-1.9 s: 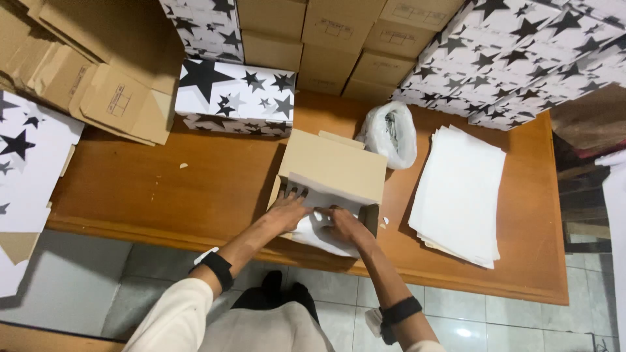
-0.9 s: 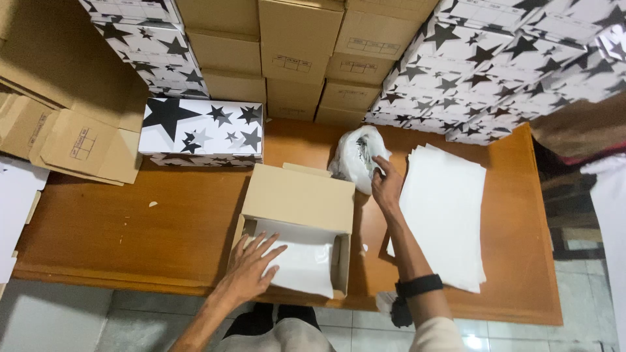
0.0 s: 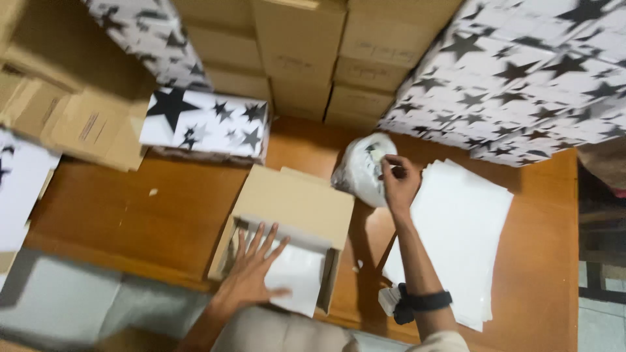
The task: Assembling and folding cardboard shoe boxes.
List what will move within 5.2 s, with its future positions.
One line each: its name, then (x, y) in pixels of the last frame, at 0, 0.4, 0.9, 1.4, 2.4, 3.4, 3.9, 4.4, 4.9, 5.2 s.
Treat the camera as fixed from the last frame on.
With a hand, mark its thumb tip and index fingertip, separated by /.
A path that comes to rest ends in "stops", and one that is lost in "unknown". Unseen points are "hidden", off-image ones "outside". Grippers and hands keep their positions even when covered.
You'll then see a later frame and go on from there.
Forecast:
brown cardboard shoe box: (284, 240) (288, 248) (294, 241) (303, 227) (291, 263) (291, 250) (292, 218) (339, 217) (334, 167) (334, 135)
white tissue paper sheet: (291, 272) (283, 273) (286, 270) (288, 254) hidden hidden hidden hidden hidden hidden
white plastic bag of packets: (366, 169) (366, 169) (366, 169) (366, 169) (366, 169) (366, 169) (366, 169) (430, 198) (427, 190) (427, 190)
left hand: (289, 292)/(286, 236) (263, 258)/(257, 225) (259, 296)/(259, 260) (252, 272)/(236, 220) (247, 289)/(238, 232) (238, 261)/(227, 229) (247, 242)/(229, 219) (288, 204)/(281, 192) (303, 190)/(282, 162) (313, 183)/(321, 149)
right hand: (383, 163)/(384, 159) (344, 236)/(343, 225) (304, 312)/(322, 281) (324, 290)/(360, 252) (307, 314)/(333, 272) (318, 284)/(350, 266) (364, 215)/(392, 198) (463, 227)/(484, 220) (377, 216)/(365, 192) (372, 176)/(370, 150)

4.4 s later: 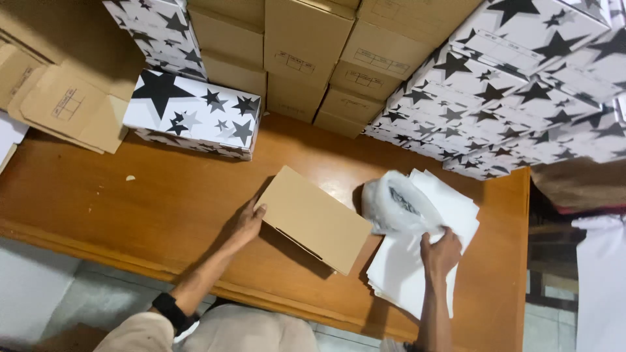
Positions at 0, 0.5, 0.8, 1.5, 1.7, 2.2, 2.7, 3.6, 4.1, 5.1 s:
brown cardboard shoe box: (313, 220) (315, 170) (316, 140) (313, 127) stops
white star-patterned shoe box: (10, 135) (10, 135) (10, 135) (10, 135) (10, 135) (10, 135) outside outside (252, 194) (262, 251)
left hand: (264, 205)/(258, 192) (283, 191)/(264, 162) (292, 185)/(302, 152) (202, 175)/(205, 152) (133, 181)/(133, 158) outside outside outside (185, 198)/(196, 197) (217, 241)/(248, 222)
right hand: (426, 234)/(443, 228) (350, 220)/(341, 196) (348, 181)/(348, 158) (261, 163)/(268, 134) (180, 156)/(179, 127) outside outside (117, 155)/(140, 126) (292, 222)/(298, 208) (325, 262)/(338, 229)

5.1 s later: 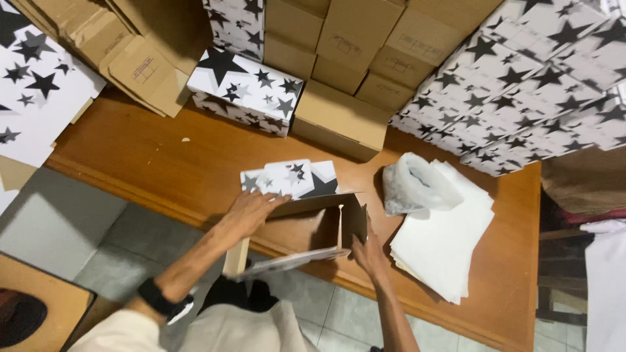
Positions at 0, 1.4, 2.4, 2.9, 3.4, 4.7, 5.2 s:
white star-patterned shoe box: (298, 223) (292, 192) (294, 205) (290, 196) (294, 189) (304, 200) (302, 178)
left hand: (261, 210)/(289, 194) (248, 194)/(241, 173) (262, 204)/(241, 176) (243, 221)/(227, 180) (265, 207)/(235, 173) (248, 200)/(237, 189) (248, 195)/(236, 177)
right hand: (355, 235)/(366, 207) (329, 224)/(350, 197) (313, 251)/(350, 196) (347, 243)/(353, 213) (324, 215)/(348, 196) (303, 223)/(319, 201) (335, 208)/(348, 192)

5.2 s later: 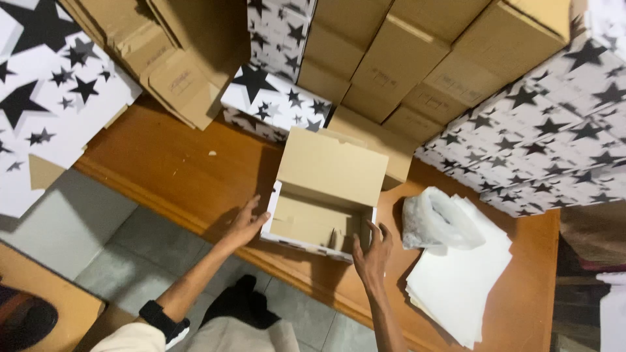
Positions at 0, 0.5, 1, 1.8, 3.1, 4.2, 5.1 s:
white star-patterned shoe box: (325, 203) (316, 204) (305, 195) (314, 193) (303, 208) (308, 204) (309, 206)
left hand: (268, 215)/(257, 196) (263, 220)/(257, 188) (268, 212)/(257, 179) (282, 164)/(272, 142) (248, 216)/(244, 196) (274, 223)/(270, 193) (280, 230)/(269, 191)
right hand: (353, 236)/(368, 220) (343, 250)/(369, 231) (329, 236)/(356, 219) (363, 193)/(382, 185) (329, 248)/(348, 227) (318, 248)/(324, 231) (308, 248)/(312, 235)

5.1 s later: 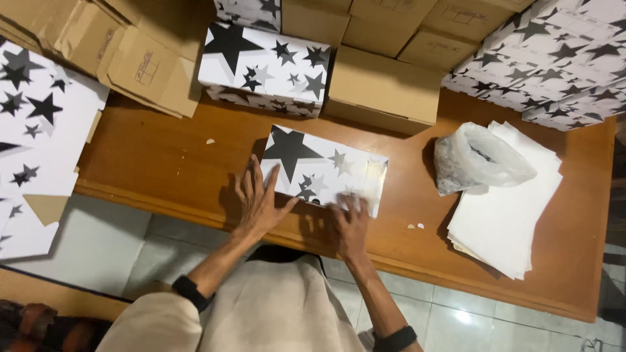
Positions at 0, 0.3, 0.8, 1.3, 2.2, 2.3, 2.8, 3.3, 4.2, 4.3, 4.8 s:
white star-patterned shoe box: (324, 171) (324, 171) (324, 173) (323, 171) (305, 161) (299, 158) (273, 129) (234, 36) stops
left hand: (297, 202)/(276, 163) (300, 202)/(274, 157) (302, 207)/(277, 159) (302, 201)/(272, 163) (279, 181)/(258, 148) (294, 184)/(281, 147) (230, 150)/(199, 121) (220, 75)/(173, 41) (212, 156)/(203, 139) (230, 159)/(221, 141) (297, 169)/(289, 143)
right hand: (330, 216)/(332, 203) (321, 214)/(317, 202) (317, 210)/(318, 195) (321, 207)/(324, 194) (336, 175)/(352, 156) (329, 172)/(349, 150) (337, 162)/(347, 140) (272, 114)/(278, 72) (242, 179)/(237, 155) (267, 182)/(259, 156) (332, 189)/(333, 173)

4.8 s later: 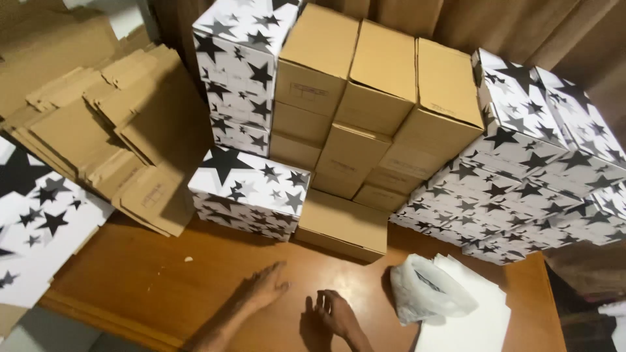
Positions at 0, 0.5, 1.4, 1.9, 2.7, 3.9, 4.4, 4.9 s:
brown cardboard box blank: (161, 171) (161, 171) (172, 175) (169, 183) (116, 215) (167, 277) (152, 273) (230, 285)
left hand: (289, 287)/(283, 263) (219, 229)/(209, 220) (168, 206)/(145, 221) (155, 212)/(141, 227) (64, 281)/(74, 277) (129, 345)/(137, 330) (130, 337)/(144, 322) (182, 341)/(200, 327)
right hand: (320, 309)/(321, 293) (281, 274)/(280, 260) (196, 225)/(185, 238) (184, 229)/(182, 239) (209, 235)/(213, 231) (253, 210)/(264, 202) (279, 216)/(293, 198) (270, 267)/(267, 263)

